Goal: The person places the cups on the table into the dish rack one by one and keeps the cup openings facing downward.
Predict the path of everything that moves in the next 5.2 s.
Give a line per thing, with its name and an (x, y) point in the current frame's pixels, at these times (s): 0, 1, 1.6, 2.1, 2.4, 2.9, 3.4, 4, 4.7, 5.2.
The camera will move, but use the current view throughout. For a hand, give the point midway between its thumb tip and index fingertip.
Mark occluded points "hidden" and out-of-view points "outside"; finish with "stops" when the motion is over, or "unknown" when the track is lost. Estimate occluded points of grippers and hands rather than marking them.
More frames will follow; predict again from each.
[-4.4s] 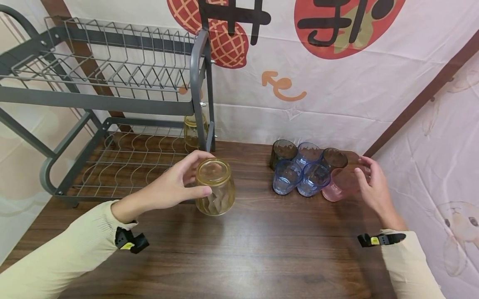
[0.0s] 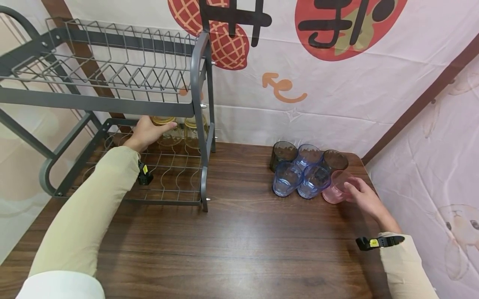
pink translucent cup: (338, 187) (338, 187) (338, 187) (338, 187) (338, 187) (340, 189) (343, 191) (347, 188) stops
left hand: (163, 119) (159, 118) (154, 118) (155, 119) (155, 118) (150, 110) (137, 113) (135, 119) (145, 146) (157, 161)
right hand: (336, 180) (334, 183) (334, 184) (334, 184) (336, 186) (338, 187) (342, 188) (346, 185) (346, 182) (348, 180)

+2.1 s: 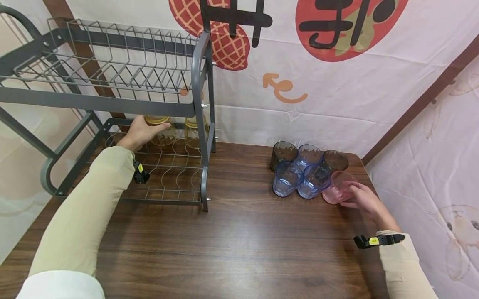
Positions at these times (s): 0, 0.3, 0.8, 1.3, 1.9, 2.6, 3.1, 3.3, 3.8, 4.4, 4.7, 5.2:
pink translucent cup: (338, 188) (339, 188) (340, 189) (344, 191) (347, 189) (347, 185) (348, 185) (348, 185) (347, 185) (343, 184) (339, 185) (330, 187)
left hand: (156, 118) (156, 118) (151, 110) (138, 113) (136, 119) (146, 146) (158, 161) (166, 168) (189, 181) (207, 184) (214, 188) (230, 194)
right hand: (335, 185) (336, 186) (338, 187) (342, 188) (346, 186) (346, 182) (348, 181) (347, 180) (345, 178) (341, 175) (338, 175) (327, 176)

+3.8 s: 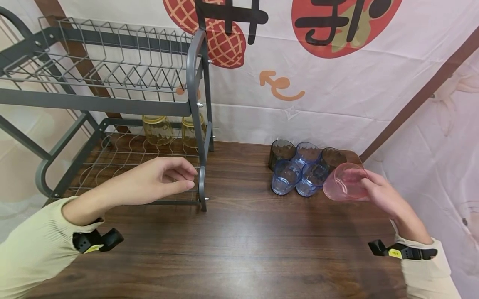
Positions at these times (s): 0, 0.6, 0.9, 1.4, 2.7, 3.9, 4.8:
pink translucent cup: (344, 183) (341, 181) (337, 182) (328, 185) (298, 192) (281, 194) (273, 190)
left hand: (186, 181) (204, 184) (211, 187) (227, 193) (251, 182) (263, 179) (260, 170)
right hand: (343, 175) (339, 173) (336, 172) (325, 174) (296, 176) (279, 185) (268, 191)

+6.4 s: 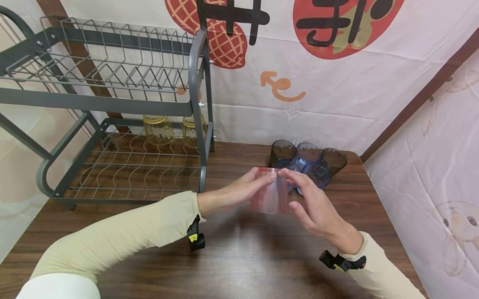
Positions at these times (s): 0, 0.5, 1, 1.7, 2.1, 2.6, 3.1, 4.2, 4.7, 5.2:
pink translucent cup: (270, 190) (269, 191) (266, 187) (264, 186) (262, 186) (259, 185) (258, 185) (250, 185) (238, 185) (220, 185)
left hand: (263, 173) (261, 175) (259, 173) (258, 177) (256, 179) (254, 178) (253, 179) (244, 180) (232, 179) (212, 176)
right hand: (277, 187) (280, 185) (282, 181) (296, 165) (303, 159) (312, 156) (314, 157) (316, 168) (312, 172) (310, 174)

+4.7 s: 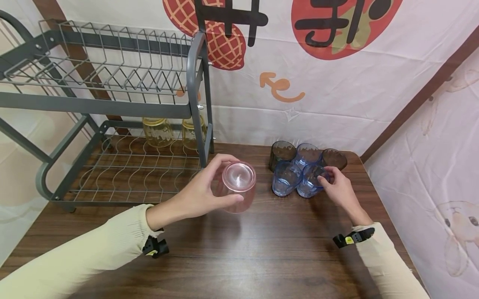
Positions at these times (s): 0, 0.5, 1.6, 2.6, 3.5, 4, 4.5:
pink translucent cup: (237, 186) (219, 187) (185, 181) (141, 149) (117, 134) (114, 131) (113, 129)
left hand: (232, 180) (211, 178) (174, 169) (128, 138) (104, 121) (106, 116) (104, 112)

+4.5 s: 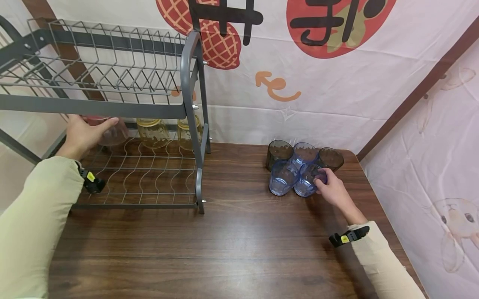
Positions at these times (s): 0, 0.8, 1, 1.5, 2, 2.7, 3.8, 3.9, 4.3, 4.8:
left hand: (97, 113) (95, 118) (96, 118) (97, 118) (97, 119) (95, 118) (82, 111) (79, 110) (77, 111) (89, 123)

